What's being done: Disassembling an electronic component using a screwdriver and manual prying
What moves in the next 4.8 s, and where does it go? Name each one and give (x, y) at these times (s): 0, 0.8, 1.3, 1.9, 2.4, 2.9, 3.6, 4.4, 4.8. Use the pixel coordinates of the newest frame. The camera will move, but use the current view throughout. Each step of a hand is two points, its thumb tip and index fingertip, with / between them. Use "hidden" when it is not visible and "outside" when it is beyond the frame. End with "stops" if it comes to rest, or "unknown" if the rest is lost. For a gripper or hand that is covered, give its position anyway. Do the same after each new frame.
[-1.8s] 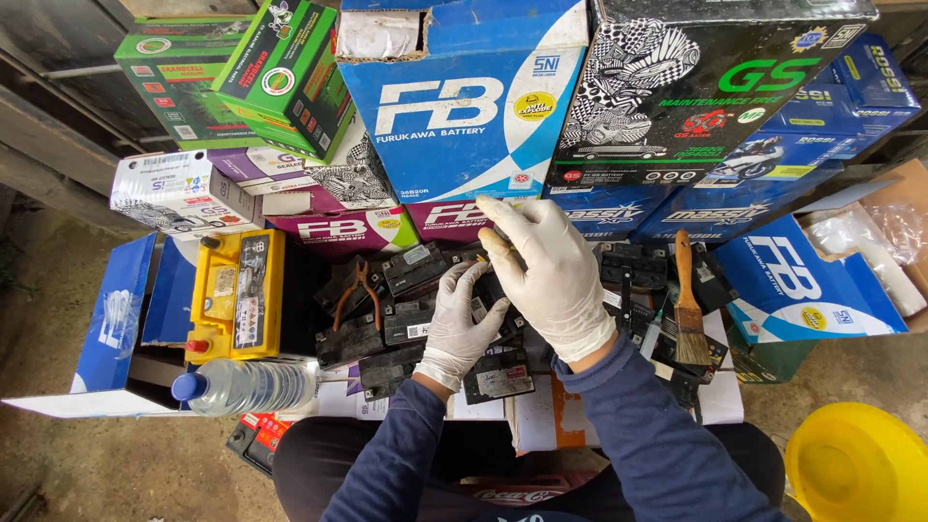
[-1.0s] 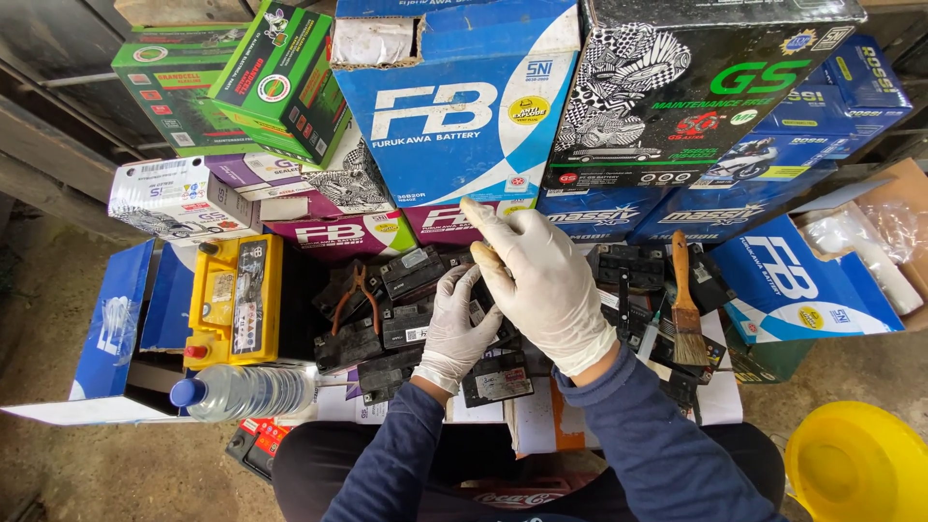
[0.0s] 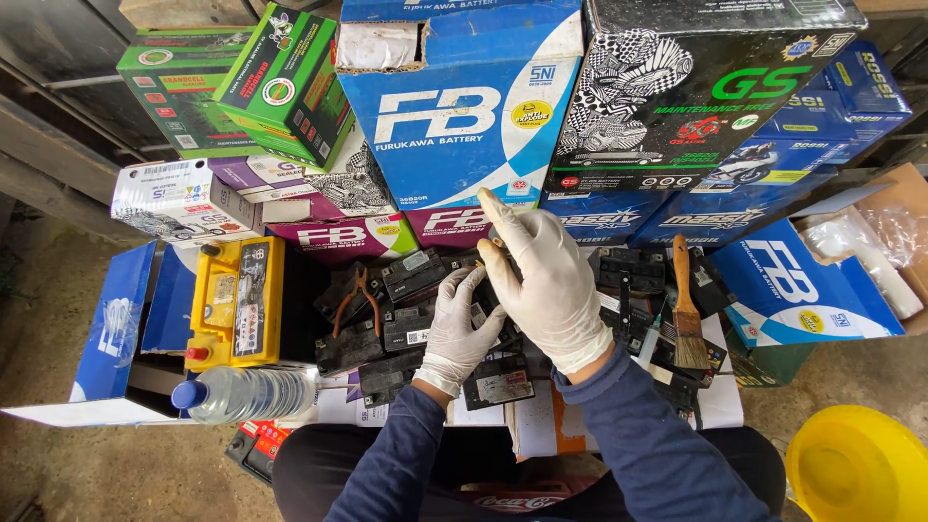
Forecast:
right hand: (484, 241)/(481, 195) (473, 248)/(466, 214) (469, 241)/(464, 210) (478, 233)/(469, 196) (469, 249)/(449, 209) (481, 245)/(472, 202) (497, 238)/(483, 192) (474, 252)/(478, 223) (468, 250)/(475, 223)

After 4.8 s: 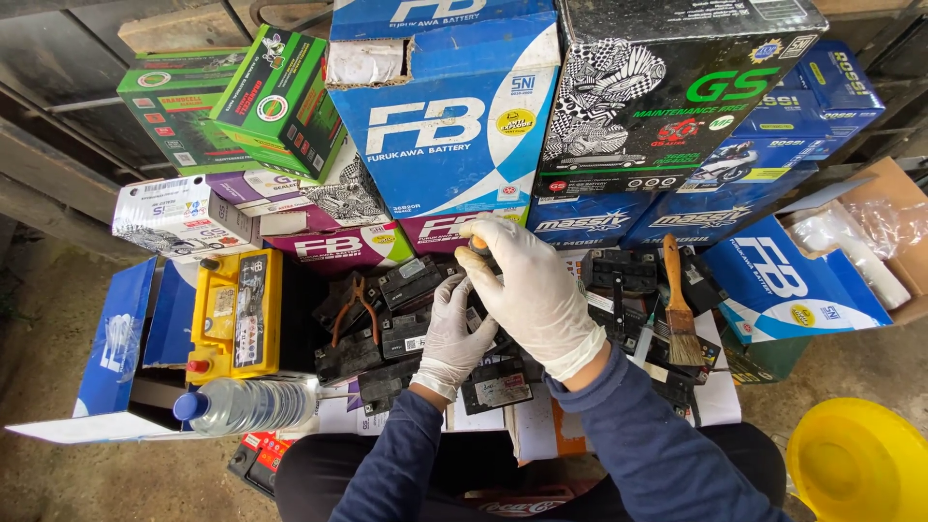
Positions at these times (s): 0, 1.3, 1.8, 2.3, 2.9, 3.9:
screwdriver with black and orange handle: (477, 254) (466, 263) (486, 250) (469, 261) (475, 254) (508, 250)
right hand: (457, 253)/(462, 227) (451, 269)/(448, 236) (463, 251)/(479, 218) (464, 269)/(449, 224) (457, 252)/(454, 222) (499, 229)/(517, 205)

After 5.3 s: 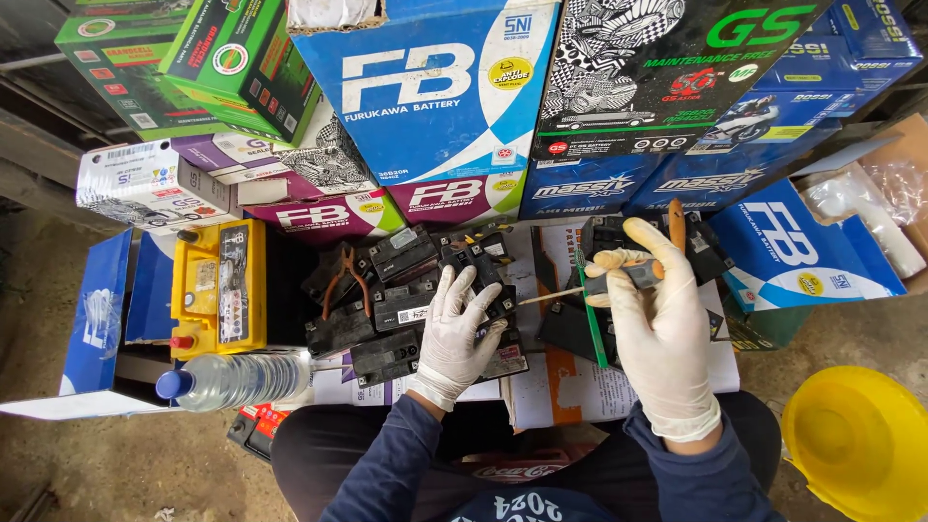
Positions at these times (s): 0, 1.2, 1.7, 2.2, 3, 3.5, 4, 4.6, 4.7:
screwdriver with black and orange handle: (594, 286) (527, 289) (520, 297) (519, 298) (526, 282) (510, 300) (516, 294) (517, 305) (512, 304)
left hand: (500, 325)/(498, 289) (518, 319)/(504, 300) (514, 316)/(506, 301) (513, 316)/(509, 299) (512, 314)/(510, 304) (511, 314)/(507, 296) (510, 315)/(507, 300) (510, 315)/(506, 298) (511, 314)/(505, 306)
right hand: (619, 276)/(639, 226) (500, 294)/(504, 256) (496, 301)/(491, 234) (496, 289)/(493, 261) (506, 266)/(514, 235) (492, 299)/(482, 261) (494, 290)/(499, 255) (497, 302)/(487, 251) (500, 310)/(485, 257)

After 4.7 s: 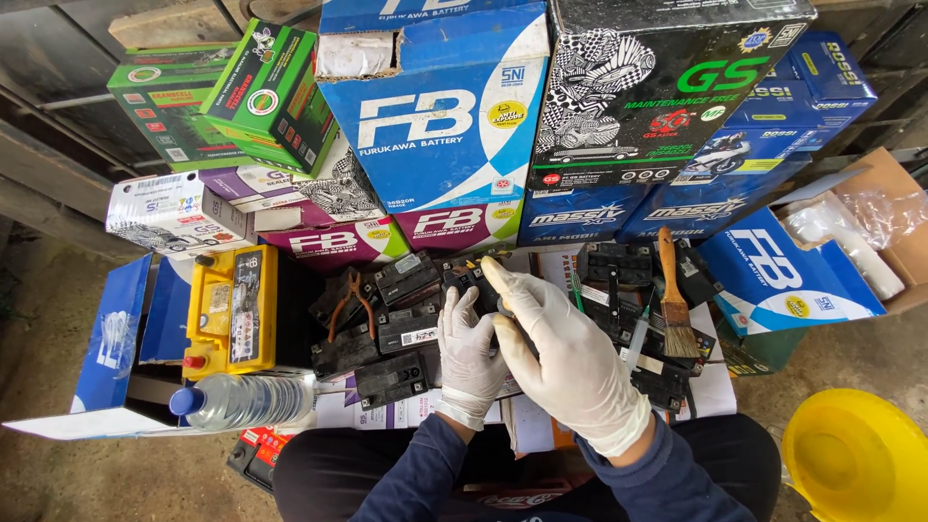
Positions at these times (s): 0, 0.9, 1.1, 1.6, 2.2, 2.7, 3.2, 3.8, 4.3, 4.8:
right hand: (496, 316)/(483, 266) (499, 294)/(506, 268) (500, 289)/(497, 250) (511, 300)/(490, 258) (501, 284)/(502, 254) (503, 294)/(496, 255) (486, 293)/(487, 259) (499, 294)/(504, 258) (501, 313)/(495, 273) (497, 303)/(496, 257)

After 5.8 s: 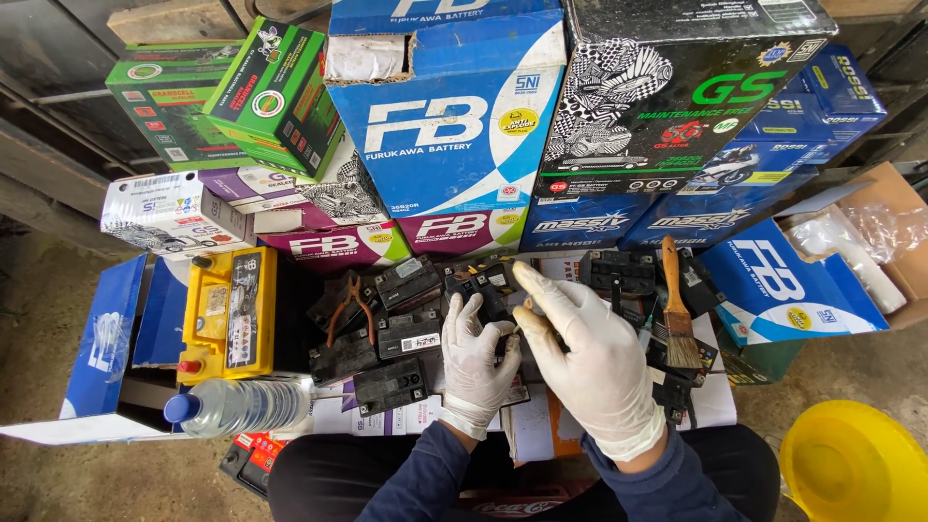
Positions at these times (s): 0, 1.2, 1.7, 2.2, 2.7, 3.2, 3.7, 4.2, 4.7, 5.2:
screwdriver with black and orange handle: (529, 312) (531, 315) (573, 312) (581, 294) (539, 303) (545, 299) (548, 298) (557, 284) (466, 336) (375, 325)
left hand: (511, 339)/(510, 328) (514, 339)/(511, 328) (508, 339)/(509, 329) (510, 340)/(510, 325) (514, 362)/(505, 318) (467, 405)/(461, 370) (489, 405)/(487, 374) (488, 404)/(489, 371) (466, 383)/(474, 355) (390, 361)/(389, 348)
right hand: (522, 310)/(522, 266) (528, 326)/(520, 278) (599, 316)/(610, 272) (570, 293)/(577, 268) (531, 306)/(529, 290) (534, 314)/(528, 295) (538, 313)/(534, 291) (558, 308)/(563, 286) (483, 391)/(487, 365) (587, 339)/(578, 322)

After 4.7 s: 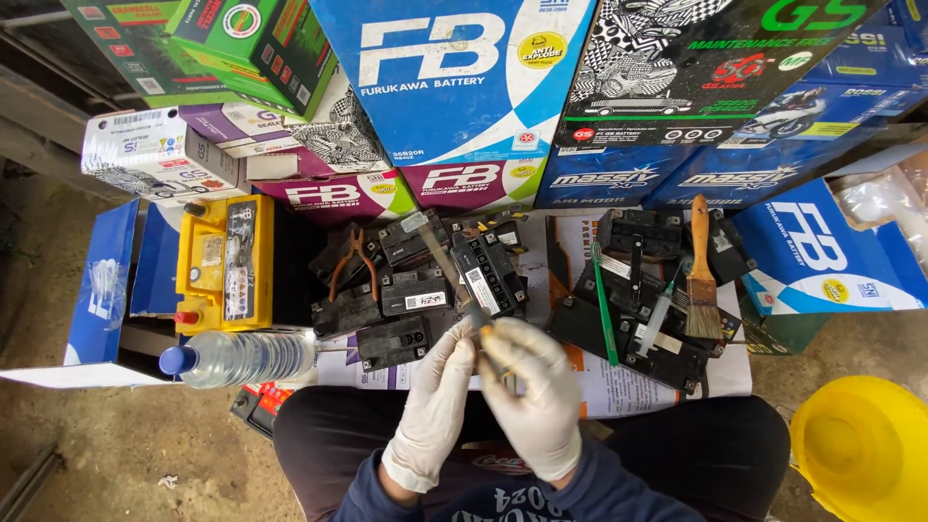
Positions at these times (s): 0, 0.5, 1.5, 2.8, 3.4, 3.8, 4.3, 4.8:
screwdriver with black and orange handle: (467, 300) (373, 283) (400, 299) (392, 304) stops
narrow black plastic strip: (635, 264) (635, 264) (637, 268) (476, 288) (474, 316) (483, 333) (487, 330) (495, 322)
left hand: (465, 349)/(475, 319) (389, 321)/(388, 307) (390, 328)/(383, 312) (458, 304)/(453, 274) (472, 309)/(468, 293) (473, 305)/(475, 315) (486, 313)/(481, 311) (504, 330)/(490, 310)
right hand: (483, 358)/(488, 332) (599, 309)/(590, 289) (625, 272)/(635, 255) (502, 299)/(504, 263) (481, 358)/(481, 308) (496, 368)/(494, 325) (496, 367)/(496, 314) (499, 363)/(509, 309)

